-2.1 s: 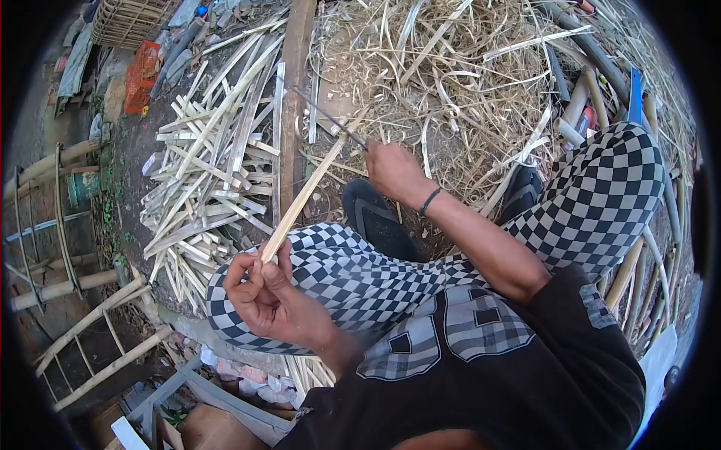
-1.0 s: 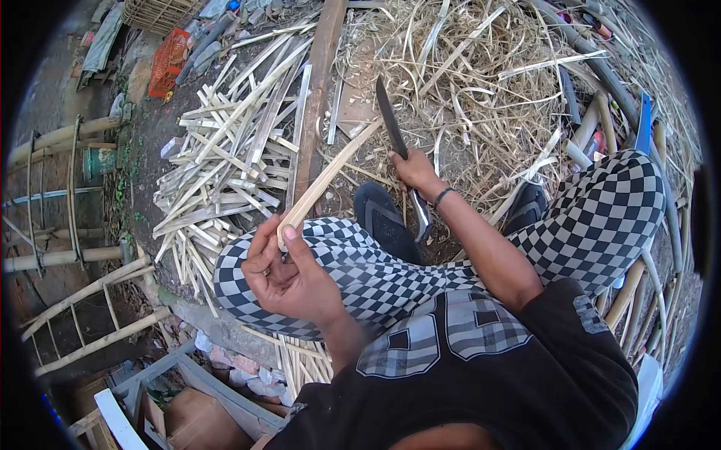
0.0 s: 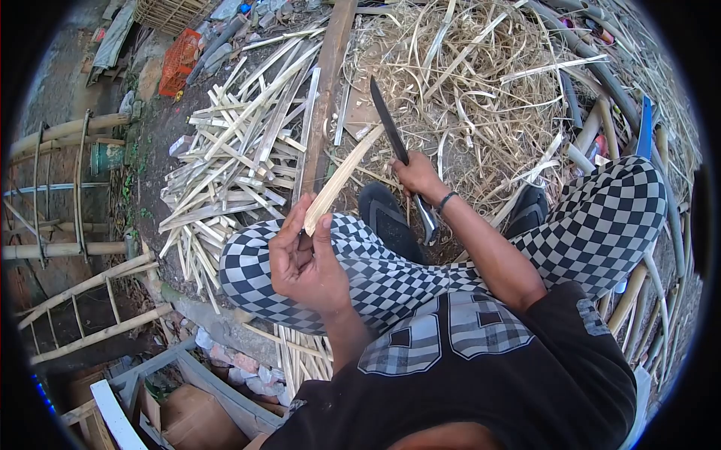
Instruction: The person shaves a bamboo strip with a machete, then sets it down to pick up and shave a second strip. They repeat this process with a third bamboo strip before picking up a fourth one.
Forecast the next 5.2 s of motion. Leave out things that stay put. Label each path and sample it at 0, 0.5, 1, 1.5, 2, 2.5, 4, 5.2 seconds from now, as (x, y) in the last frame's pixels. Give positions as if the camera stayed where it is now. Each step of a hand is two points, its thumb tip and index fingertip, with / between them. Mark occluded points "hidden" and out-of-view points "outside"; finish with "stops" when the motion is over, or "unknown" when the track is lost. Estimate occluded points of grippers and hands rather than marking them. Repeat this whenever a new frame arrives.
machete: (401, 153) (407, 152) (407, 153) (411, 150) (405, 136) (377, 152) (359, 152) (396, 135)
pale bamboo strip: (341, 177) (358, 178) (365, 174) (387, 179) (378, 182) (361, 175) (343, 160) (333, 172)
left hand: (320, 211)/(302, 206) (340, 215)/(331, 213) (349, 214)/(343, 211) (394, 232)/(399, 230) (399, 232)/(392, 230) (367, 209)/(368, 196) (327, 198)/(341, 200) (317, 209)/(326, 204)
right hand: (393, 157)/(399, 168) (397, 157)/(404, 166) (398, 158)/(405, 167) (403, 149)/(408, 164) (407, 138)/(409, 157) (393, 172)/(401, 172) (381, 166)/(385, 161) (410, 150)/(416, 148)

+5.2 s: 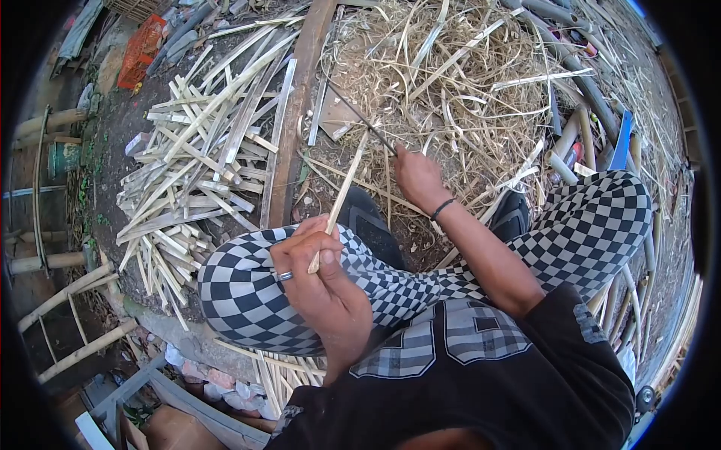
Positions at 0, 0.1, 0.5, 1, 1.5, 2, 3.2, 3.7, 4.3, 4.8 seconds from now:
machete: (382, 139) (378, 143) (387, 146) (379, 133) (332, 219) (351, 186) (357, 147) (359, 142) (365, 138) (348, 149)
pale bamboo strip: (341, 196) (340, 195) (348, 185) (348, 183) (358, 182) (355, 180) (342, 200) (327, 204) (329, 211) (322, 215)
left hand: (325, 244)/(330, 234) (321, 240)/(333, 236) (326, 239)/(330, 224) (338, 228)/(326, 223) (348, 229)/(340, 233) (339, 226)/(333, 231) (328, 249)/(322, 256) (308, 255)/(297, 266) (306, 267)/(298, 277) (303, 270)/(294, 275)
right hand: (397, 156)/(402, 154) (391, 160)/(396, 156) (402, 165)/(406, 161) (393, 148)/(396, 148) (390, 239)/(398, 228) (385, 210)/(396, 202) (377, 160)/(383, 155) (373, 159)/(380, 153) (377, 147)/(383, 145) (370, 162)/(377, 156)

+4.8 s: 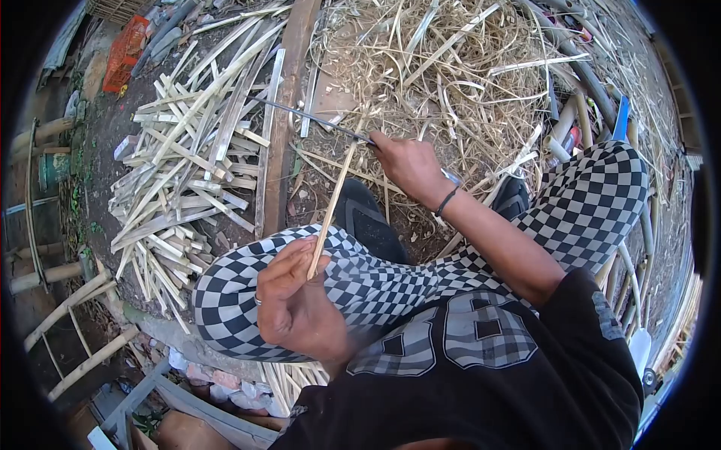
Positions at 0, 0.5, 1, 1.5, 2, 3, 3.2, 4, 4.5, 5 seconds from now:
machete: (351, 134) (345, 148) (378, 129) (387, 123) (406, 138) (333, 191) (341, 229) (341, 213) (323, 233) (320, 234)
pale bamboo strip: (336, 195) (344, 186) (350, 188) (332, 191) (338, 176) (363, 172) (368, 173) (371, 171) (363, 168) (355, 179)
left hand: (318, 253)/(310, 259) (325, 244)/(317, 253) (332, 247)/(324, 253) (312, 249)/(302, 263) (313, 229)/(303, 220) (339, 217)/(329, 209) (345, 216)/(341, 216) (358, 219)/(343, 219) (339, 228)/(327, 226) (320, 235)/(308, 231)
right hand: (374, 146)/(381, 139) (370, 158)/(377, 152) (391, 137)/(398, 135) (400, 135)/(407, 133) (411, 144)/(416, 143) (394, 224)/(400, 202) (405, 250)/(407, 226) (398, 242)/(406, 224) (392, 252)/(390, 229) (392, 249)/(372, 223)

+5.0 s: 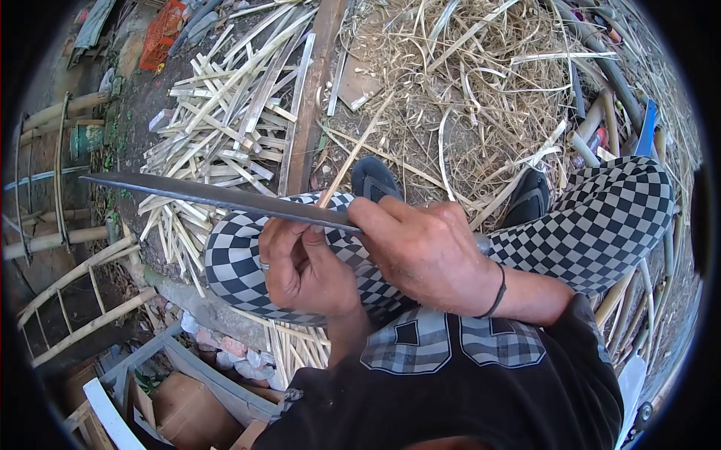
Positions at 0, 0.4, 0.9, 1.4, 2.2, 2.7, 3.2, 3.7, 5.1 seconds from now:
machete: (302, 214) (308, 199) (320, 179) (368, 127) (313, 177) (432, 133) (426, 143) stops
pale bamboo strip: (348, 162) (353, 155) (344, 158) (335, 164) (331, 170) (323, 171) (157, 155) (247, 86) (309, 107)
left hand: (308, 215)/(296, 210) (319, 211)/(305, 209) (306, 217)/(296, 218) (300, 219)/(286, 218) (290, 225)/(279, 222) (289, 200)/(262, 189) (55, 188)/(57, 175) (148, 122)/(156, 115) (236, 129)/(230, 126)
right hand: (380, 237)/(357, 209) (382, 222)/(370, 203) (366, 188)/(374, 181) (392, 148)/(402, 144) (360, 194)/(369, 183) (430, 139)/(434, 134) (304, 122)/(295, 109) (367, 56)/(366, 60) (395, 101)/(397, 104)

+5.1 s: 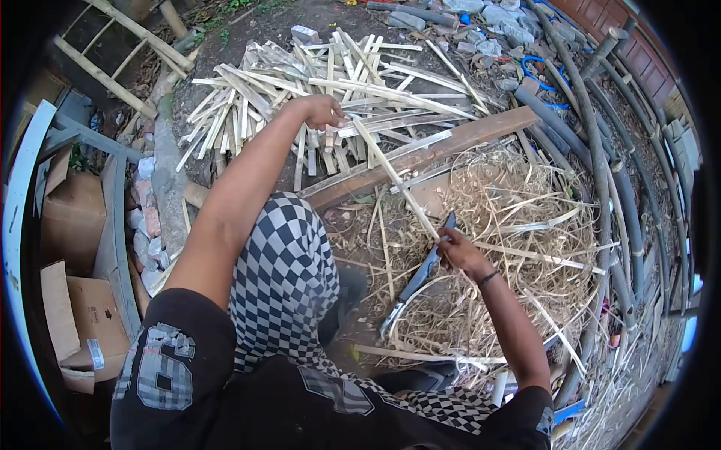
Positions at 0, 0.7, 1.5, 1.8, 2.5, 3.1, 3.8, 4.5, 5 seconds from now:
pale bamboo strip: (393, 177) (357, 131) (317, 144) (310, 157) (296, 167) (295, 172) (147, 256) (134, 281) (206, 283)
left hand: (340, 124)/(338, 113) (282, 73)/(301, 68) (216, 63)/(227, 61) (214, 64)/(222, 68) (198, 59)/(211, 64) (206, 53)/(231, 50) (122, 188)/(133, 183) (73, 306)/(74, 298) (134, 316)/(136, 309)
right hand: (438, 238)/(436, 240) (397, 206)/(403, 192) (392, 234)/(398, 230) (378, 245)/(383, 242) (359, 258)/(368, 256) (349, 269)/(364, 266) (454, 217)/(459, 223) (454, 220)/(452, 215) (450, 202)/(456, 206)

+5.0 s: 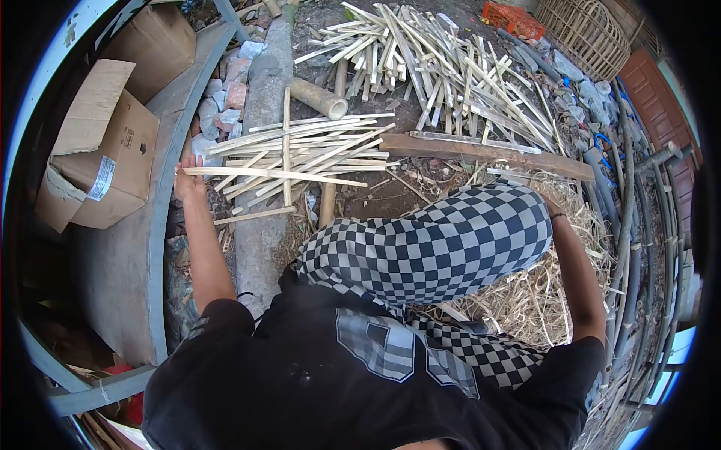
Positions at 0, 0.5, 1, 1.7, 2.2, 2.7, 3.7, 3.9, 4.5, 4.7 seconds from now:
machete: (499, 251) (499, 251) (499, 251) (499, 251) (499, 251) (499, 251) (501, 258) (497, 259) (535, 270) (583, 273)
pale bamboo strip: (273, 173) (280, 190) (302, 196) hidden hidden hidden hidden hidden hidden hidden
bamboo strip with darker skin: hidden hidden hidden hidden (388, 51) (386, 49) (595, 155) (586, 182) (579, 176) (583, 176)
left hand: (175, 166)/(182, 160) (191, 176)/(188, 175) (376, 102)/(374, 90) (397, 82)/(384, 73) (387, 68)/(380, 63) (407, 0)/outside (630, 71)/(606, 55) (620, 118)/(606, 106) (614, 136)/(614, 124) (615, 143)/(619, 128)
right hand: (526, 201)/(527, 207) (524, 207)/(524, 210) (529, 212)/(529, 211) (533, 247)/(530, 244) (527, 247)/(526, 245) (519, 245)/(518, 250) (484, 253)/(489, 258) (473, 254)/(473, 259) (516, 267)/(510, 268) (560, 265)/(556, 262)

